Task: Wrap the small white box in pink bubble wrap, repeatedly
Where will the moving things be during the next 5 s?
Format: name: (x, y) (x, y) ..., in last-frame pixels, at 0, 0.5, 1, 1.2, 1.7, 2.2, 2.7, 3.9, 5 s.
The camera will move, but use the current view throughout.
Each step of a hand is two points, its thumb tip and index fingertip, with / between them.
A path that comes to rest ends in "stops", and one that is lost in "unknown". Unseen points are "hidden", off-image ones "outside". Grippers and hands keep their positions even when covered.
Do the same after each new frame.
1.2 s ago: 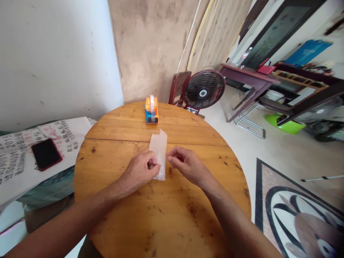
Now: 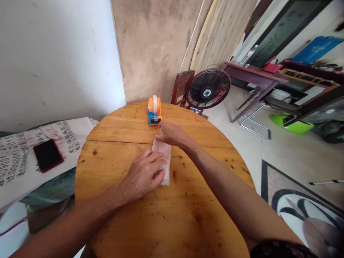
pink bubble wrap sheet: (162, 156) (162, 154) (163, 156) (162, 156) (163, 156) (159, 155) (161, 156) (157, 173) (161, 173)
left hand: (161, 168)/(166, 166) (161, 168)/(164, 167) (161, 169)/(164, 167) (161, 168)/(164, 167) (161, 169)/(165, 167) (161, 168)/(163, 167) (158, 167)/(158, 159) (151, 183)/(161, 160) (165, 179)/(168, 169)
right hand: (158, 135)/(159, 130) (164, 127)/(164, 133) (171, 128)/(171, 128) (197, 120)/(192, 125) (160, 139)/(162, 137) (159, 136)/(160, 138) (162, 137)/(165, 141) (159, 187)/(153, 183) (165, 175)/(164, 150)

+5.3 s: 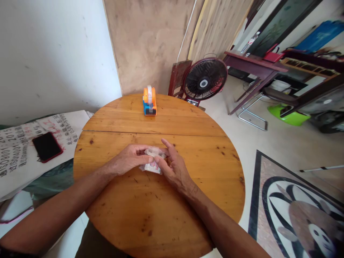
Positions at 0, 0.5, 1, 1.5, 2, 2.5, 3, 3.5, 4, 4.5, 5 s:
left hand: (155, 160)/(162, 153) (153, 157)/(159, 148) (156, 165)/(161, 156) (156, 163)/(161, 155) (155, 156)/(157, 151) (153, 155)/(154, 152) (149, 155)/(153, 153) (149, 154)/(152, 155) (149, 154)/(151, 153) stops
right hand: (157, 157)/(161, 138) (166, 151)/(164, 139) (161, 151)/(159, 146) (166, 146)/(164, 150) (161, 151)/(156, 152) (157, 154)/(151, 155) (158, 157)/(150, 156) (156, 162)/(149, 158) (156, 167)/(157, 144) (155, 166)/(155, 147) (157, 164)/(156, 148)

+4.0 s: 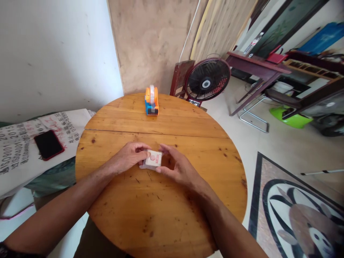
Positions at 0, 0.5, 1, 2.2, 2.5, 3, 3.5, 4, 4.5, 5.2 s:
left hand: (151, 154)/(153, 153) (151, 154)/(153, 152) (151, 154)/(152, 153) (153, 155)/(153, 155) (153, 154)/(152, 155) (153, 154)/(154, 150) (152, 155)/(155, 152) (145, 142)/(144, 146) (150, 150)/(149, 149) (149, 152)/(151, 149)
right hand: (158, 168)/(159, 145) (157, 167)/(158, 147) (160, 165)/(159, 148) (158, 155)/(154, 158) (158, 161)/(152, 161) (158, 167)/(158, 143) (157, 168)/(158, 145) (169, 155)/(168, 155) (160, 160)/(157, 156) (157, 156)/(154, 157)

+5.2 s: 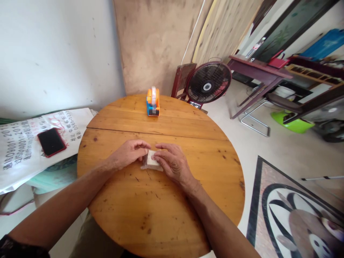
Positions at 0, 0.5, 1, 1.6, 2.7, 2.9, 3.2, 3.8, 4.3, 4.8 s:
pink bubble wrap sheet: (152, 161) (153, 161) (156, 161) (160, 157) (155, 155) (154, 156) (155, 155) (157, 154) (157, 150) (155, 150)
small white box with red logo: (153, 159) (154, 160) (156, 164) (159, 163) (155, 162) stops
left hand: (149, 151)/(151, 149) (154, 157)/(152, 147) (154, 167)/(161, 142) (152, 170)/(159, 136) (154, 152)/(155, 136) (154, 153)/(154, 132) (152, 151)/(152, 132) (150, 148)/(150, 130) (146, 141)/(139, 134) (150, 144)/(140, 146)
right hand: (156, 156)/(154, 156) (160, 154)/(156, 155) (166, 150)/(164, 152) (171, 130)/(169, 133) (166, 123)/(166, 127) (151, 137)/(156, 134) (160, 132)/(160, 137) (166, 130)/(164, 138) (171, 130)/(171, 135) (167, 132)/(164, 137)

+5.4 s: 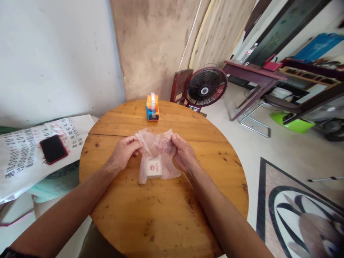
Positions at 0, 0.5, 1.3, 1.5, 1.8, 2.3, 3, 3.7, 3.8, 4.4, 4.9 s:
pink bubble wrap sheet: (158, 155) (157, 150) (155, 154) (152, 158) (152, 167) (156, 170) (155, 168) (155, 169) (155, 167) (150, 168) (155, 168)
small white box with red logo: (154, 168) (154, 168) (154, 168) (154, 168) (154, 168) (154, 168) (154, 168) (162, 162) (167, 159) (190, 162) (205, 163)
left hand: (143, 143)/(140, 147) (129, 131)/(127, 132) unknown
right hand: (171, 135)/(170, 140) (177, 135)/(175, 138) (176, 138)/(174, 136) (176, 138)/(174, 135) (176, 138)/(175, 135) (178, 142)/(178, 136) (177, 154)/(173, 155) (164, 168)/(162, 159) (170, 166)/(168, 158) (189, 177)/(179, 168) (163, 188)/(158, 157)

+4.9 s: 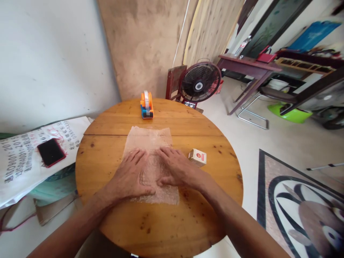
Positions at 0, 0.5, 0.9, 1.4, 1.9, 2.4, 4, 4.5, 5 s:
pink bubble wrap sheet: (151, 164) (151, 158) (151, 158) (152, 158) (151, 157) (150, 157) (143, 150) (151, 156) (149, 160)
small white box with red logo: (198, 157) (198, 157) (198, 157) (198, 157) (198, 157) (198, 157) (162, 199) (161, 149) (151, 157)
left hand: (153, 189)/(149, 154) (146, 174)/(144, 152) (152, 174)/(155, 160) (153, 176)/(155, 160) (152, 178)/(154, 160) (153, 170)/(156, 158) (157, 177)/(161, 160) (156, 177)/(163, 157) (136, 156)/(143, 152)
right hand: (159, 182)/(153, 153) (162, 174)/(156, 147) (161, 173)/(157, 146) (160, 174)/(158, 147) (161, 172)/(159, 147) (161, 172)/(160, 151) (169, 215)/(157, 183) (160, 150)/(159, 147) (151, 166)/(150, 150)

